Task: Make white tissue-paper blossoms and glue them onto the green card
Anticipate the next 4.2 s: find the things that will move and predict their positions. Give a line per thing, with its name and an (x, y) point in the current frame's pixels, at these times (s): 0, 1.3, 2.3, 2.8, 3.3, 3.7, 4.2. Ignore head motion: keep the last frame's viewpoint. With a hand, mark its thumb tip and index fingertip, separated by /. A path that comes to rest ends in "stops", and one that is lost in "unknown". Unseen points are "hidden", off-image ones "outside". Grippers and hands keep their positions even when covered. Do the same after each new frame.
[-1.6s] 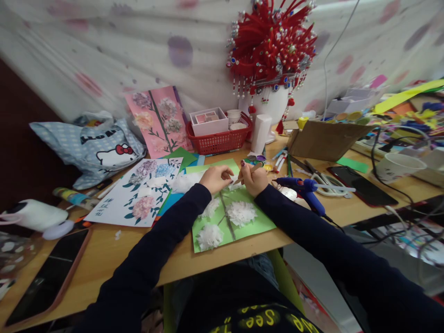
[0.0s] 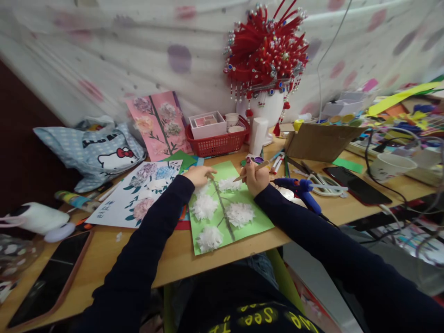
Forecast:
thin wooden stick: (251, 171) (247, 175) (252, 177) (249, 181) (249, 182) (250, 173) (257, 168)
white tissue petal: hidden (214, 179) (235, 183) (230, 185) (231, 184) hidden hidden
left hand: (206, 179)/(215, 175) (215, 175)/(211, 176) (233, 182)/(232, 181) (209, 185)/(220, 185) (210, 186)/(218, 187) (208, 188)/(220, 185) (208, 188)/(220, 183)
right hand: (249, 160)/(242, 176) (240, 165)/(239, 181) (243, 171)/(241, 182) (238, 173)/(239, 184) (236, 174)/(239, 183) (244, 164)/(242, 179) (250, 162)/(245, 178)

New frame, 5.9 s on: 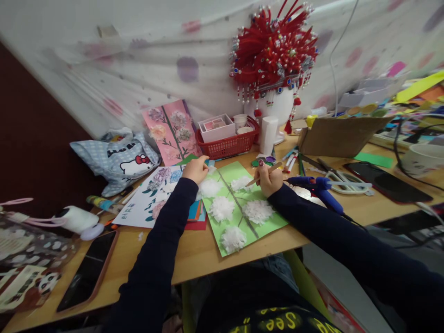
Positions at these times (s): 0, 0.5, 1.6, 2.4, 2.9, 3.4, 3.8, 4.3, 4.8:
white tissue petal: (210, 170) (238, 188) (245, 184) (242, 184) (241, 185) hidden hidden hidden hidden
white tissue petal: hidden hidden hidden hidden hidden hidden (209, 181) (217, 173) (239, 186)
left hand: (206, 170)/(209, 159) (233, 188)/(235, 181) (229, 177)/(231, 173) (221, 188)/(226, 185) (221, 188)/(226, 184) (208, 175)/(216, 169) (209, 178)/(208, 179) (216, 173)/(214, 175) (234, 185)/(234, 185)
right hand: (262, 163)/(257, 180) (254, 166)/(254, 182) (253, 168)/(253, 183) (250, 171)/(250, 183) (248, 169)/(249, 181) (259, 161)/(254, 176) (259, 160)/(254, 173) (256, 162)/(252, 173) (253, 164)/(251, 179)

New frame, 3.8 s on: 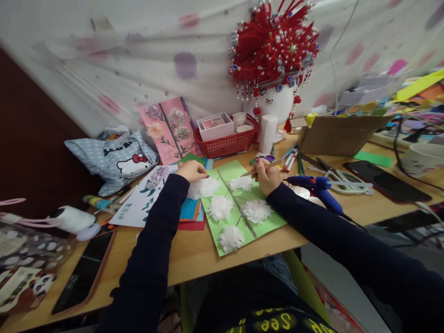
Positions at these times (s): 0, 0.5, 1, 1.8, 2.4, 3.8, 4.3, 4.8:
thin wooden stick: (260, 168) (258, 170) (256, 173) (258, 175) (255, 177) (262, 170) stops
white tissue petal: (207, 180) (216, 172) (238, 186) (244, 182) (239, 185) hidden hidden hidden
left hand: (207, 178)/(206, 178) (214, 173)/(212, 174) (232, 185)/(232, 185) (239, 186)/(238, 186) (221, 186)/(229, 180) (195, 180)/(197, 177) (196, 193)/(195, 189) (200, 182)/(201, 181)
right hand: (258, 159)/(253, 172) (255, 161)/(251, 172) (251, 164)/(250, 178) (250, 167)/(249, 180) (244, 172)/(245, 182) (260, 159)/(255, 173) stops

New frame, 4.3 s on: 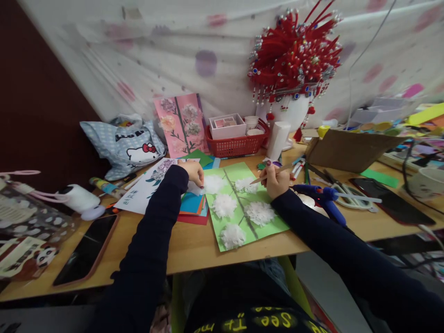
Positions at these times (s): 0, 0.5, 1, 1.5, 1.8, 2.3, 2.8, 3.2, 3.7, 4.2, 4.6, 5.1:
left hand: (203, 188)/(201, 184) (208, 178)/(208, 177) (202, 179)/(210, 177) (210, 183)/(209, 181) (212, 182)/(207, 179) (207, 176)/(205, 176) (205, 173)/(206, 172) (205, 177)/(204, 173) (204, 176)/(202, 174) (205, 176)/(202, 174) (205, 173)/(202, 173) (204, 178)/(204, 175)

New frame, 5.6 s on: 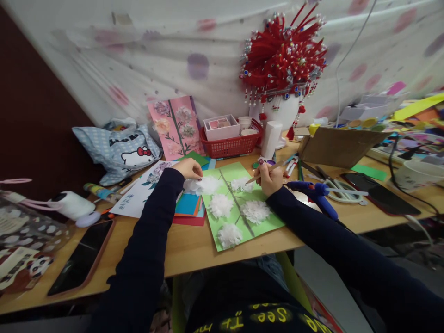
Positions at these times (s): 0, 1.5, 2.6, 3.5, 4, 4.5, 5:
thin wooden stick: (264, 174) (262, 175) (257, 178) (257, 178) (256, 181) stops
white tissue petal: hidden (197, 178) (240, 187) (242, 189) (240, 188) stops
left hand: (199, 180)/(201, 178) (200, 174)/(198, 173) (237, 198)/(234, 196) (239, 186)/(238, 186) unknown
right hand: (262, 162)/(256, 176) (262, 162)/(257, 175) (250, 168)/(248, 182) (250, 169)/(249, 182) (245, 173)/(245, 184) (241, 176)/(243, 185) (241, 174)/(242, 184)

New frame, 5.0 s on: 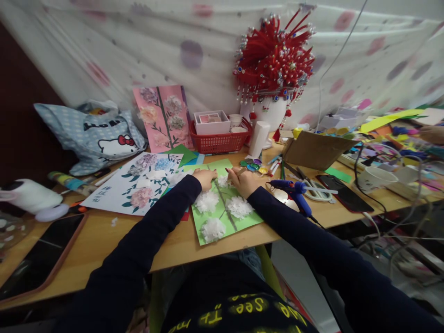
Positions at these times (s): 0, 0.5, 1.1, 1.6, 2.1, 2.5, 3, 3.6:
thin wooden stick: (239, 177) (244, 175) (245, 173) (244, 173) (246, 173) (250, 171) (259, 174) (248, 174)
white tissue petal: hidden hidden hidden (190, 171) (234, 182) (232, 182) (231, 187) (232, 180)
left hand: (209, 186)/(219, 180) (207, 185)/(220, 179) (192, 158)/(193, 157) (192, 166)/(190, 167) (229, 186)/(228, 187) (231, 182)/(229, 183) (232, 186)/(230, 187) (228, 181)/(226, 182)
right hand: (229, 170)/(229, 180) (240, 163)/(237, 177) (239, 163)/(238, 177) (239, 163)/(238, 177) (241, 162)/(239, 176) (248, 161)/(241, 176) (260, 161)/(249, 178) (241, 165)/(236, 178)

